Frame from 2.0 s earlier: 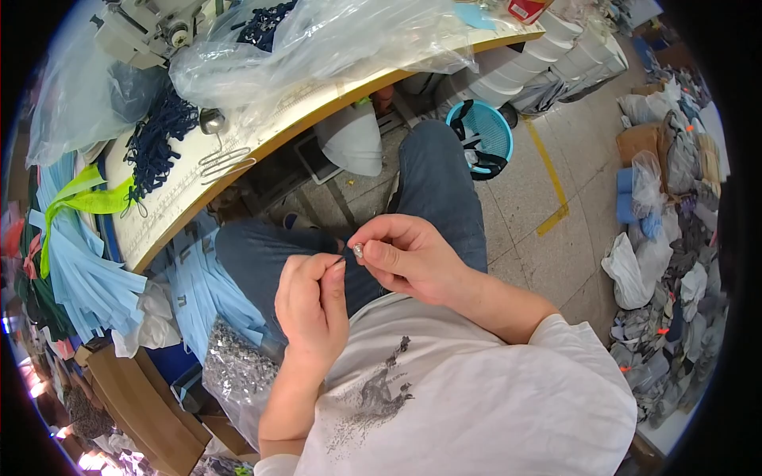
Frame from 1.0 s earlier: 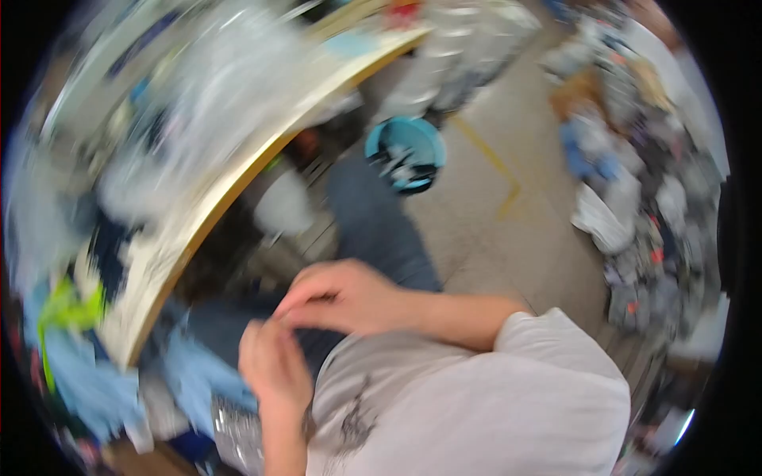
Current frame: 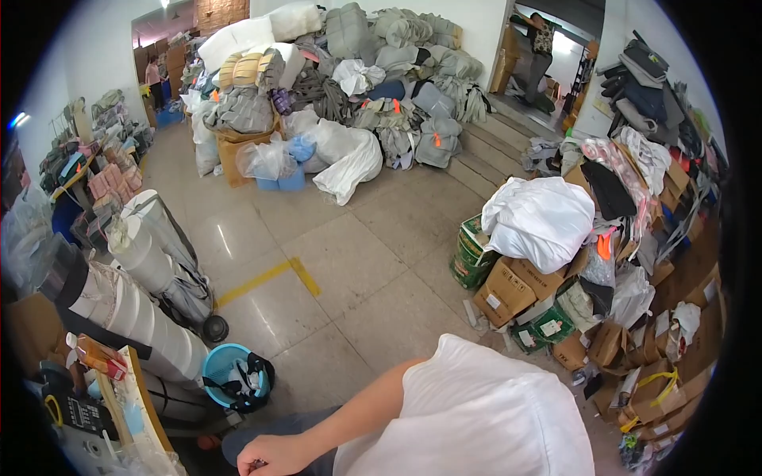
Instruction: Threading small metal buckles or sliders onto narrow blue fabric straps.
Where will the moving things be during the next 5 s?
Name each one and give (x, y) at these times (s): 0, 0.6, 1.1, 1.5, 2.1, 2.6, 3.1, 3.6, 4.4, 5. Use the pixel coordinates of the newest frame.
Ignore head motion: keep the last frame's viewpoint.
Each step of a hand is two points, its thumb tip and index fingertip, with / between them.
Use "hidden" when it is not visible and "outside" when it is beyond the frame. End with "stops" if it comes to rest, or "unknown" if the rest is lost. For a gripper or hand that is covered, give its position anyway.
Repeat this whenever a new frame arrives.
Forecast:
handful of metal sliders: (256, 464) (269, 474) outside outside outside outside outside outside outside outside

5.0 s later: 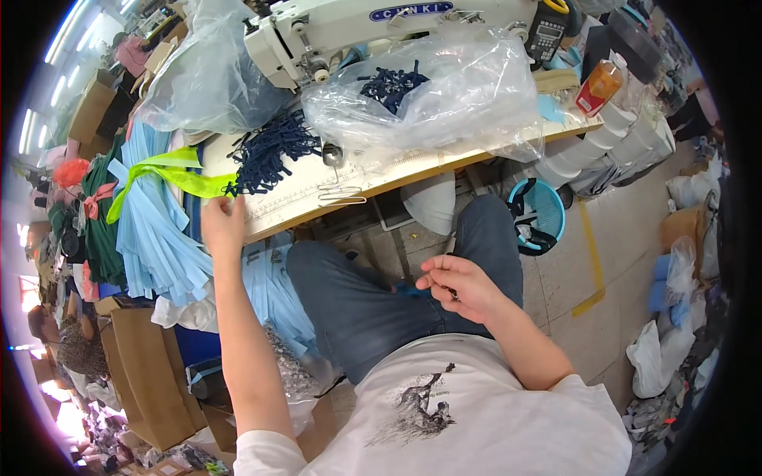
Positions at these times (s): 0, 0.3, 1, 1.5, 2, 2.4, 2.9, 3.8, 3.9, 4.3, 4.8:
navy fabric strap: (230, 190) (229, 190) (382, 297) (392, 288) (409, 301) (413, 304) (414, 309) (410, 304) stops
left hand: (235, 198)/(222, 197) (219, 197)/(219, 202) (382, 304)/(375, 289) (384, 300)/(388, 289) (398, 309)/(398, 301) (404, 315)/(401, 305) (407, 319)/(405, 310) (403, 310)/(401, 304) (401, 309)/(400, 303) (402, 310)/(392, 290) (405, 308)/(406, 298)
right hand: (435, 268)/(429, 270) (441, 279)/(429, 286) (433, 305)/(423, 302) (430, 301)/(421, 299) (431, 309)/(428, 297) (423, 314)/(426, 299) (423, 315)/(424, 302) (422, 310)/(416, 298) (422, 311)/(416, 298) (422, 310)/(414, 297) (420, 305)/(416, 297)

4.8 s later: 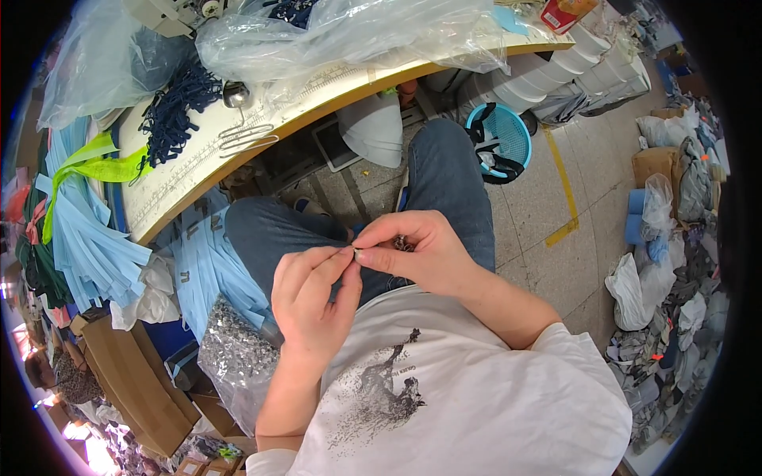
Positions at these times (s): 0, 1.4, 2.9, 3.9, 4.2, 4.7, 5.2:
navy fabric strap: (354, 255) (360, 264) (328, 220) hidden hidden hidden hidden
small metal slider: (356, 252) hidden (320, 243) hidden hidden hidden hidden
navy fabric strap: hidden hidden hidden (141, 165) (130, 159) (113, 143) (313, 237)
left hand: (349, 264)/(345, 254) (363, 279)/(354, 268) (320, 274)/(316, 246) (138, 175)/(134, 174) (115, 172)/(112, 172) (110, 146)/(104, 141) (289, 237)/(282, 235)
right hand: (367, 260)/(360, 250) (373, 267)/(365, 248) (343, 184)/(339, 185) (381, 222)/(368, 230) (378, 232)/(371, 232) (380, 234)/(371, 232) (386, 249)/(371, 238)

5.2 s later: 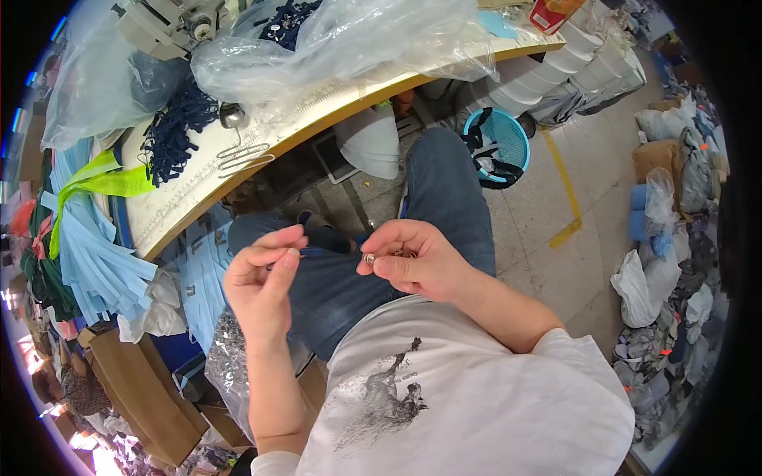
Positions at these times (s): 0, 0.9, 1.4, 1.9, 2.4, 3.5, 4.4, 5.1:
navy fabric strap: (312, 251) (350, 268) (348, 263) (353, 271) (352, 271) (365, 287) (362, 280) (358, 276)
small metal slider: (369, 258) (359, 264) (360, 265) (360, 266) (356, 267) hidden hidden hidden
left hand: (288, 252)/(282, 250) (341, 281)/(342, 269) (342, 279)/(339, 266) (352, 284)/(343, 274) (350, 283)/(342, 273) (363, 298)/(353, 297) (358, 290)/(352, 280) (349, 287)/(342, 278)
right hand: (382, 261)/(368, 251) (371, 270)/(366, 258) (370, 272)/(365, 260) (370, 274)/(365, 262) (370, 278)/(362, 264) (379, 272)/(374, 272) (376, 278)/(370, 274) (368, 285)/(367, 275)

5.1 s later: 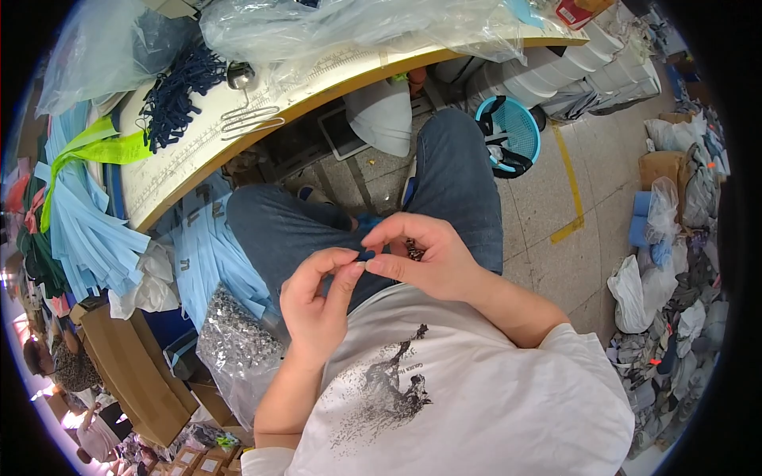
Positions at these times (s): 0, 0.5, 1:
left hand: (355, 267)/(348, 256) (359, 267)/(351, 253) (364, 284)/(357, 266)
right hand: (377, 266)/(376, 255) (382, 253)/(380, 250) (387, 235)/(383, 243)

